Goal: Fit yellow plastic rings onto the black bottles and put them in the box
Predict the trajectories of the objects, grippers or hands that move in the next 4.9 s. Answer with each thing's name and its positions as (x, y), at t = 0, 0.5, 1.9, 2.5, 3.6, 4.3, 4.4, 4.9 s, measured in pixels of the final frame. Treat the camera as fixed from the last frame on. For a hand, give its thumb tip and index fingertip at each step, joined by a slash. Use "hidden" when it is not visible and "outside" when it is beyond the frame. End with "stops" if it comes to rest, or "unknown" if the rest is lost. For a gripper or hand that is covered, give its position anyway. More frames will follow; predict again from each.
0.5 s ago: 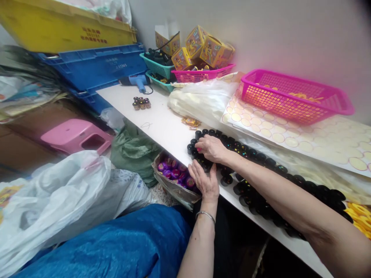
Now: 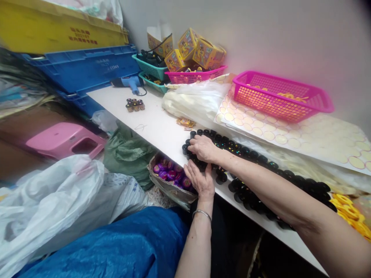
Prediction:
open brown cardboard box: (268, 259) (268, 259) outside outside outside stops
small pink object: (244, 167) (329, 197) hidden hidden hidden hidden hidden hidden
small black bottle: (325, 236) (325, 236) (325, 236) (325, 236) (338, 245) (362, 259) (364, 260) (359, 261)
left hand: (209, 165)/(192, 160) (213, 161)/(191, 154) (273, 268)/(272, 265) (275, 247)/(269, 251) (343, 252)/(331, 237) outside/(361, 257) outside/(360, 259) (363, 270)/(362, 259)
right hand: (195, 152)/(195, 154) (326, 199)/(317, 188) outside outside outside outside outside outside

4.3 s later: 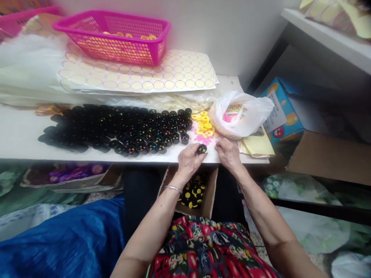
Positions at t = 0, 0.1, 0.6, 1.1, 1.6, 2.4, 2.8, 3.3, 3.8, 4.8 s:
yellow plastic ring: hidden hidden hidden hidden hidden (208, 132) (200, 147) stops
left hand: (206, 154)/(203, 148) (206, 154)/(203, 149) (202, 154)/(204, 149) (202, 153)/(203, 149) (204, 155)/(200, 144) (196, 150)/(193, 146) (195, 144)/(195, 138) (199, 145)/(197, 145) (202, 142)/(198, 145) (202, 143)/(198, 145)
right hand: (217, 147)/(215, 149) (213, 146)/(211, 147) (204, 147)/(205, 153) (204, 145)/(202, 147) (209, 136)/(207, 137) (209, 136)/(204, 137) (205, 153)/(200, 152) (204, 156)/(202, 148) (201, 152)/(201, 146) (202, 141)/(203, 146)

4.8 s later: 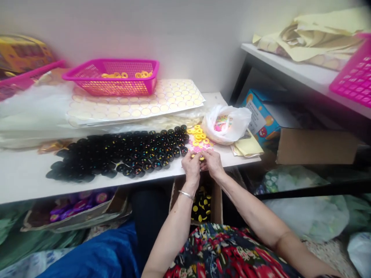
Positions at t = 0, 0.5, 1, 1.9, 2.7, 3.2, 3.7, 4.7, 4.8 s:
small black bottle: (202, 161) (198, 162) (199, 163) (201, 177) (201, 195) hidden hidden hidden hidden
small black bottle: hidden hidden hidden (166, 166) (166, 166) (166, 166) (167, 162) (190, 159) (190, 159)
yellow plastic ring: (202, 158) (198, 159) (199, 159) (201, 174) (204, 194) hidden hidden hidden hidden
left hand: (201, 153)/(198, 156) (197, 153)/(195, 155) (197, 152)/(195, 157) (208, 180)/(205, 172) (208, 202)/(210, 197) (183, 187)/(178, 173) (170, 166)/(166, 168) (183, 164)/(184, 157) (184, 162)/(184, 157)
right hand: (201, 151)/(202, 156) (197, 152)/(200, 157) (197, 152)/(199, 156) (206, 163)/(205, 171) (205, 201)/(195, 193) (196, 207)/(192, 198) (195, 210)/(190, 211) (195, 157)/(197, 153) (193, 161)/(194, 159)

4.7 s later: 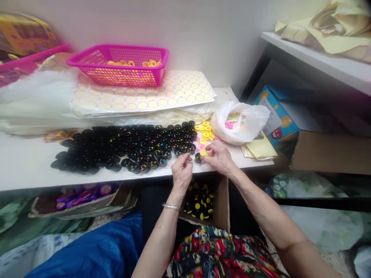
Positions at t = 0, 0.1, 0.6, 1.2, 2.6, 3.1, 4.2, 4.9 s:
yellow plastic ring: (203, 153) (201, 156) (216, 155) hidden hidden (218, 159) (200, 157) (202, 158)
left hand: (191, 162)/(192, 155) (191, 160)/(191, 154) (194, 157)/(193, 154) (203, 161)/(198, 154) (201, 162)/(202, 158) (204, 161)/(201, 156) (196, 158)/(198, 154) (201, 153)/(203, 156)
right hand: (204, 156)/(205, 152) (201, 160)/(202, 157) (215, 158)/(217, 157) (209, 154)/(209, 157) (198, 161)/(199, 160) (218, 151)/(217, 153) (199, 161)/(201, 158) (206, 150)/(209, 156)

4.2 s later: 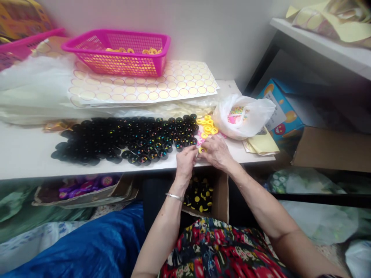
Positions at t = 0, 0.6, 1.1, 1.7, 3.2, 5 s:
small black bottle: (201, 154) (203, 153) (196, 155) (193, 154) (207, 180) hidden
yellow plastic ring: (202, 150) (203, 151) (196, 153) (192, 151) (208, 177) hidden
left hand: (198, 151)/(199, 147) (202, 147)/(204, 149) (191, 148)/(195, 151) (189, 147)/(193, 150) (211, 182)/(213, 179) (168, 155)/(162, 152)
right hand: (200, 154)/(202, 151) (208, 143)/(210, 149) (196, 143)/(197, 151) (189, 143)/(193, 150) (208, 191)/(197, 174) unknown

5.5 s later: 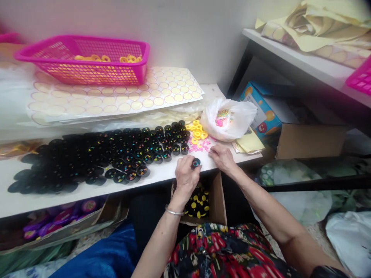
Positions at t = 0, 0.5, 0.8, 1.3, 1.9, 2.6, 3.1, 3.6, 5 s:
left hand: (199, 166)/(197, 162) (202, 162)/(197, 153) (203, 162)/(198, 155) (202, 162)/(198, 155) (202, 162)/(198, 155) (198, 163)/(199, 158) (200, 163)/(198, 156) (202, 165)/(195, 152) unknown
right hand: (212, 153)/(211, 156) (208, 154)/(208, 158) (202, 156)/(204, 159) (211, 156)/(210, 159) (211, 155)/(209, 158) (200, 159)/(198, 163) (202, 146)/(200, 147) (206, 138)/(201, 141) (198, 160)/(197, 162)

